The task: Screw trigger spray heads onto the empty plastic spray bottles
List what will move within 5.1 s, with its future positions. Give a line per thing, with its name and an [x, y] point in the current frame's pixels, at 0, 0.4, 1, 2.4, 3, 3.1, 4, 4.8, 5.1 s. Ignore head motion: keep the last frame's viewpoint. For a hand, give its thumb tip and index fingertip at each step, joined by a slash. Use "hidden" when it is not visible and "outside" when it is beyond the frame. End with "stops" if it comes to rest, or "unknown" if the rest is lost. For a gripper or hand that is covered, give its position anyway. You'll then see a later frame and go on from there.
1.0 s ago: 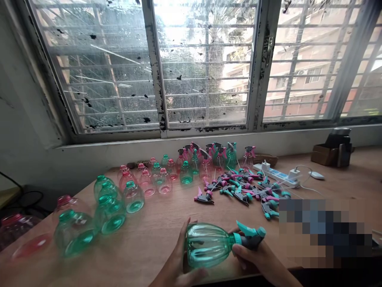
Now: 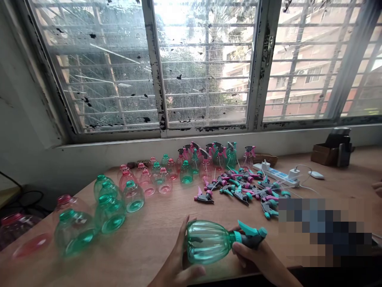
left hand: [202, 267]/[189, 216] [202, 263]/[189, 215] [204, 266]/[189, 215] [202, 258]/[189, 215] [204, 263]/[193, 218] [202, 260]/[192, 218] stops

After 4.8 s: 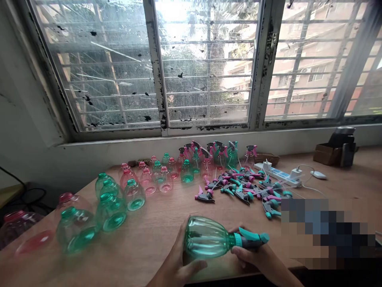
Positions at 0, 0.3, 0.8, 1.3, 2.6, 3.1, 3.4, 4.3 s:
left hand: [203, 260]/[190, 216] [202, 257]/[189, 215] [204, 261]/[190, 215] [203, 262]/[192, 216] [206, 263]/[190, 214] [206, 269]/[188, 215] [205, 264]/[189, 216] [203, 264]/[189, 215]

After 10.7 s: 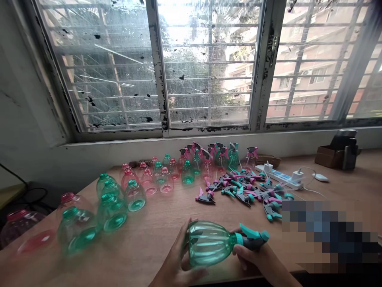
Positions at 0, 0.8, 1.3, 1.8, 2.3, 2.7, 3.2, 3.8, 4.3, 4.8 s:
left hand: [204, 272]/[191, 219] [205, 264]/[193, 216] [200, 256]/[192, 218] [205, 266]/[192, 217] [206, 268]/[193, 218] [205, 265]/[188, 216] [206, 267]/[191, 216] [207, 266]/[194, 218] [204, 261]/[191, 217] [205, 267]/[192, 217]

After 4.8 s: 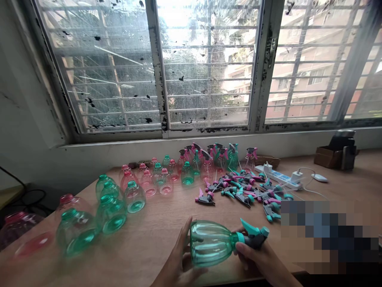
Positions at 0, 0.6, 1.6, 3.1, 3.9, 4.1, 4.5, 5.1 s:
right hand: [237, 242]/[233, 238] [236, 244]/[232, 239] [234, 246]/[230, 239] [236, 245]/[232, 240] [236, 245]/[231, 239] [236, 242]/[232, 238] [233, 248]/[230, 238] [234, 246]/[230, 244]

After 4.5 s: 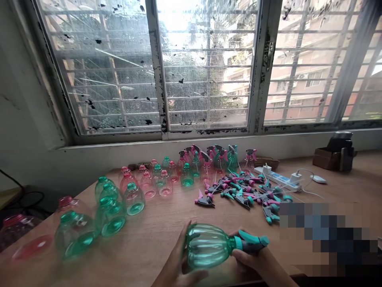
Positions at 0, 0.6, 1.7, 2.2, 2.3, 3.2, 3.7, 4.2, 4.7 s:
left hand: [205, 273]/[192, 219] [205, 278]/[193, 222] [202, 272]/[190, 222] [204, 275]/[188, 220] [204, 274]/[189, 221] [202, 265]/[190, 220] [203, 268]/[190, 220] [203, 268]/[191, 219] [202, 264]/[190, 220]
right hand: [232, 250]/[230, 240] [234, 248]/[230, 246] [234, 248]/[229, 242] [235, 245]/[232, 240] stops

